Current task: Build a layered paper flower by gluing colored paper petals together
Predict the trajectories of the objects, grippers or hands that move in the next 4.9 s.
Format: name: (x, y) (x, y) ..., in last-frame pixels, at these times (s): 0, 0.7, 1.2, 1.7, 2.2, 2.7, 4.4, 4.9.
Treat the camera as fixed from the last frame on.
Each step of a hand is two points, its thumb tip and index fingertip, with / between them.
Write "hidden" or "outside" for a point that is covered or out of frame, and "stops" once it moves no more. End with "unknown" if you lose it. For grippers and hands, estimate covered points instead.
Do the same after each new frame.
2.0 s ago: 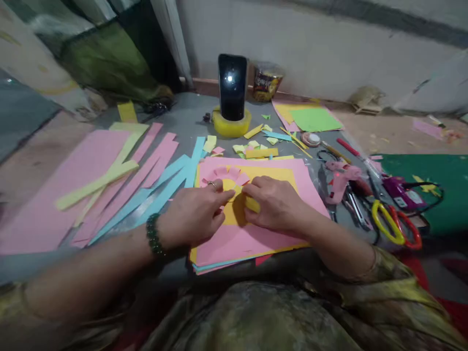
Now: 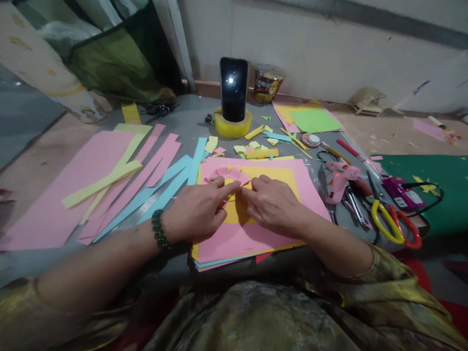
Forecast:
pink hot glue gun: (340, 178) (340, 178) (395, 164) (263, 198) (259, 197) (262, 195) (377, 177) (346, 178)
left hand: (220, 206)/(237, 183) (215, 204)/(216, 204) (218, 203)/(224, 202) (215, 201)/(222, 203) (213, 202)/(218, 203) (213, 202)/(218, 204) (213, 202)/(220, 202) (209, 179)/(219, 169)
right hand: (245, 202)/(241, 192) (347, 189)/(349, 204) (375, 167)/(368, 181) (250, 211)/(243, 197) (251, 209)/(252, 209) (252, 208)/(262, 221) (346, 177)/(338, 180) (325, 181)/(342, 198)

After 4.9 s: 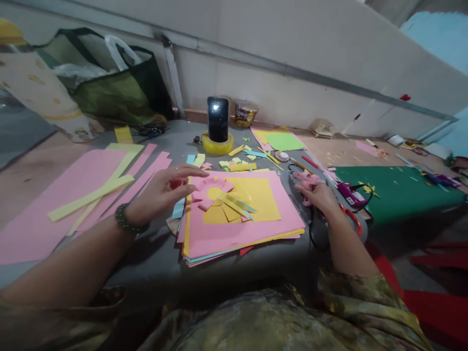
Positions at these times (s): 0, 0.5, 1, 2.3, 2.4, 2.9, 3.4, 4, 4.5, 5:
pink paper ribbon strip: hidden (182, 187) (197, 194) (226, 211) stops
left hand: (200, 184)/(207, 178) (186, 179)/(207, 172) (201, 172)/(220, 163) (203, 203)/(217, 209) (205, 202)/(219, 208) (209, 201)/(221, 205) (209, 201)/(219, 206) (204, 202)/(217, 202) (209, 201)/(219, 205) (208, 201)/(218, 206)
right hand: (294, 187)/(306, 199) (293, 189)/(303, 199) (199, 192)/(213, 191) (218, 199)/(225, 196) (220, 201)/(224, 196) (220, 202)/(224, 199) (230, 196)/(227, 200) (229, 199)/(221, 205) (227, 211)/(231, 206) (227, 209)/(230, 204)

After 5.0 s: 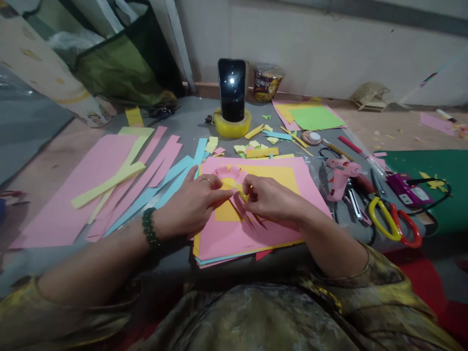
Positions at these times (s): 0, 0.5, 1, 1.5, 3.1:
pink paper ribbon strip: (242, 210) (242, 210) (245, 223) stops
left hand: (220, 194)/(232, 198) (220, 196)/(230, 200) (202, 196)/(224, 179) (205, 196)/(226, 176) (213, 158)/(223, 162)
right hand: (242, 203)/(246, 199) (241, 201)/(239, 201) (244, 200)/(231, 200) (243, 197)/(228, 195) (434, 315)/(463, 339)

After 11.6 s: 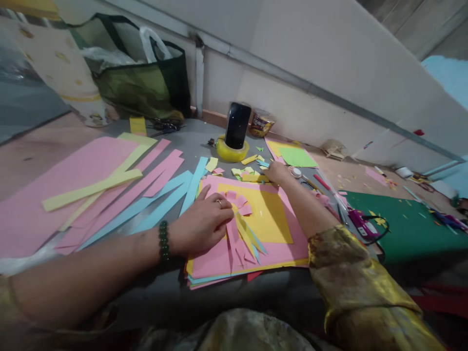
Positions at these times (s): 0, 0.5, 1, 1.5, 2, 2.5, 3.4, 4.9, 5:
pale yellow folded paper petal: hidden (251, 178) (242, 206) (243, 205) (241, 207) (240, 207) (242, 206) (239, 201) (239, 201)
pale yellow folded paper petal: hidden (245, 176) (233, 186) stops
left hand: (223, 222)/(225, 229) (222, 222)/(226, 229) (223, 221)/(227, 227) (222, 221)/(228, 226) (223, 220)/(229, 226) (223, 223)/(239, 217) (222, 222)/(241, 214) (222, 221)/(229, 219) (223, 222)/(229, 219)
right hand: (261, 167)/(265, 174) (251, 178)/(253, 173) (244, 203)/(243, 204) (246, 200)/(241, 203) (245, 203)/(240, 206) (245, 203)/(240, 208) (245, 205)/(258, 211) (238, 204)/(238, 171) (238, 203)/(239, 169)

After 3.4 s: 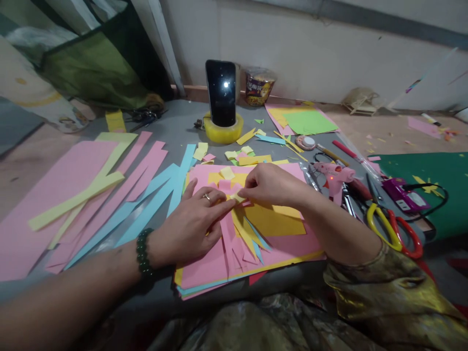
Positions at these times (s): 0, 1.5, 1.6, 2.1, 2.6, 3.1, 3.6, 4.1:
pink and yellow paper flower: (232, 199) (232, 199) (232, 199) (232, 199) (229, 197) (232, 209) stops
pink paper ribbon strip: (231, 243) (231, 243) (231, 243) (231, 243) (232, 240) (193, 267) stops
pale yellow folded paper petal: (238, 197) (236, 191) (236, 190) (236, 188) (237, 197) (238, 216) stops
left hand: (216, 219)/(239, 205) (215, 218)/(224, 214) (216, 219)/(225, 214) (216, 219)/(225, 215) (214, 220)/(225, 214) (221, 219)/(225, 223) (219, 223)/(226, 223) (220, 227)/(226, 229)
right hand: (242, 194)/(257, 201) (235, 194)/(231, 153) (235, 193)/(231, 152) (233, 193)/(231, 152) (241, 187)/(236, 190) (235, 191)/(249, 201) (361, 190)/(376, 212) (324, 186)/(335, 197)

